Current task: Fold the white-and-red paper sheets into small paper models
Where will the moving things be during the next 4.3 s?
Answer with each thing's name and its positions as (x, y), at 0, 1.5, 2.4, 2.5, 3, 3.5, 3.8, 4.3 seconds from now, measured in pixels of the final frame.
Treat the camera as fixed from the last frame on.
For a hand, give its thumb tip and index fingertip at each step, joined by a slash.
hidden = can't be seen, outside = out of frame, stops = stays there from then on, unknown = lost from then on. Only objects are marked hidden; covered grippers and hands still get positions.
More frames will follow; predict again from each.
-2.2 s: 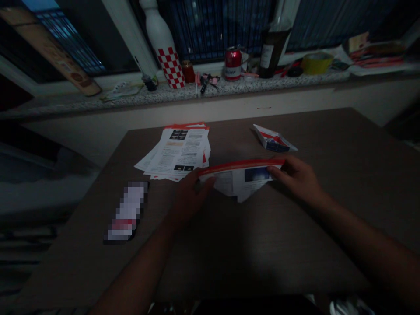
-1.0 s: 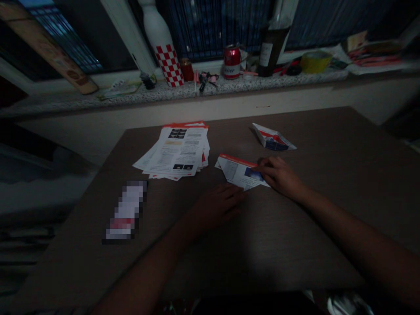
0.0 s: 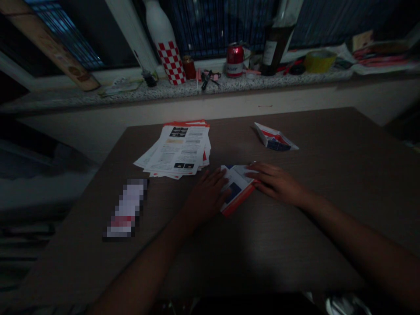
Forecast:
left hand: (229, 191)/(230, 182) (231, 194)/(235, 187) (227, 183)/(229, 180) (227, 183)/(229, 180) (230, 188)/(234, 185) (240, 211)/(247, 194) (241, 211)/(246, 193) (249, 214)/(249, 191)
right hand: (256, 186)/(245, 177) (254, 193)/(247, 187) (251, 179)/(249, 179) (251, 179)/(248, 179) (251, 179)/(247, 178) (252, 176)/(247, 169) (255, 175)/(248, 164) (251, 182)/(241, 169)

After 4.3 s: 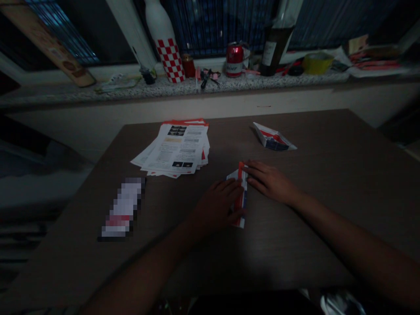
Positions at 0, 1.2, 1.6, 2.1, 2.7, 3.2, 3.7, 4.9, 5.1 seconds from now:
left hand: (248, 213)/(247, 191) (248, 211)/(248, 186) (247, 212)/(246, 186) (247, 213)/(246, 186) (240, 201)/(236, 179) stops
right hand: (249, 181)/(240, 169) (247, 182)/(241, 169) (247, 182)/(240, 169) (247, 181)/(239, 169) (247, 191)/(235, 180) (246, 191)/(236, 181) (243, 183)/(233, 168) (239, 179)/(231, 165) (239, 179)/(231, 165)

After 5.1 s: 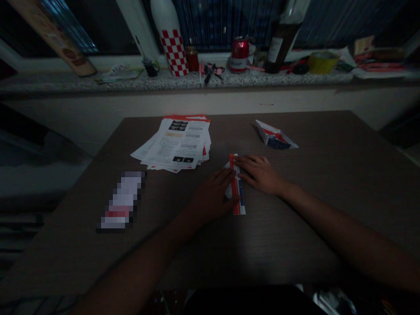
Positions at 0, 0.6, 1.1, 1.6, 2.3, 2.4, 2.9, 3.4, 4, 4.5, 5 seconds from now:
right hand: (239, 176)/(232, 162) (240, 173)/(233, 163) (242, 173)/(242, 172) (240, 163)/(241, 164) (240, 153)/(240, 154) (239, 158)/(240, 159) (241, 166)/(242, 165) (242, 173)/(243, 172) (242, 184)/(242, 182) (244, 199)/(244, 196) (246, 212)/(246, 210)

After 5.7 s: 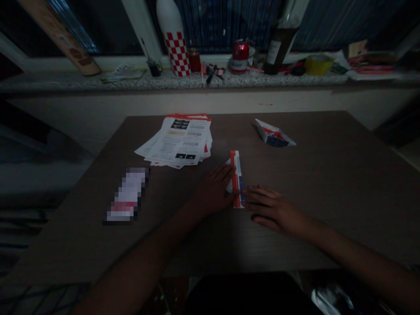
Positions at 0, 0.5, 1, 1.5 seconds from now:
partly folded white-and-red paper: (235, 179) (235, 179) (236, 178) (235, 169)
left hand: (239, 192)/(236, 170) (239, 192)/(237, 170) (230, 188)/(239, 177) (233, 188)/(243, 176)
right hand: (255, 220)/(242, 207) (254, 224)/(239, 212) (257, 194)/(247, 174) (247, 186)/(242, 164)

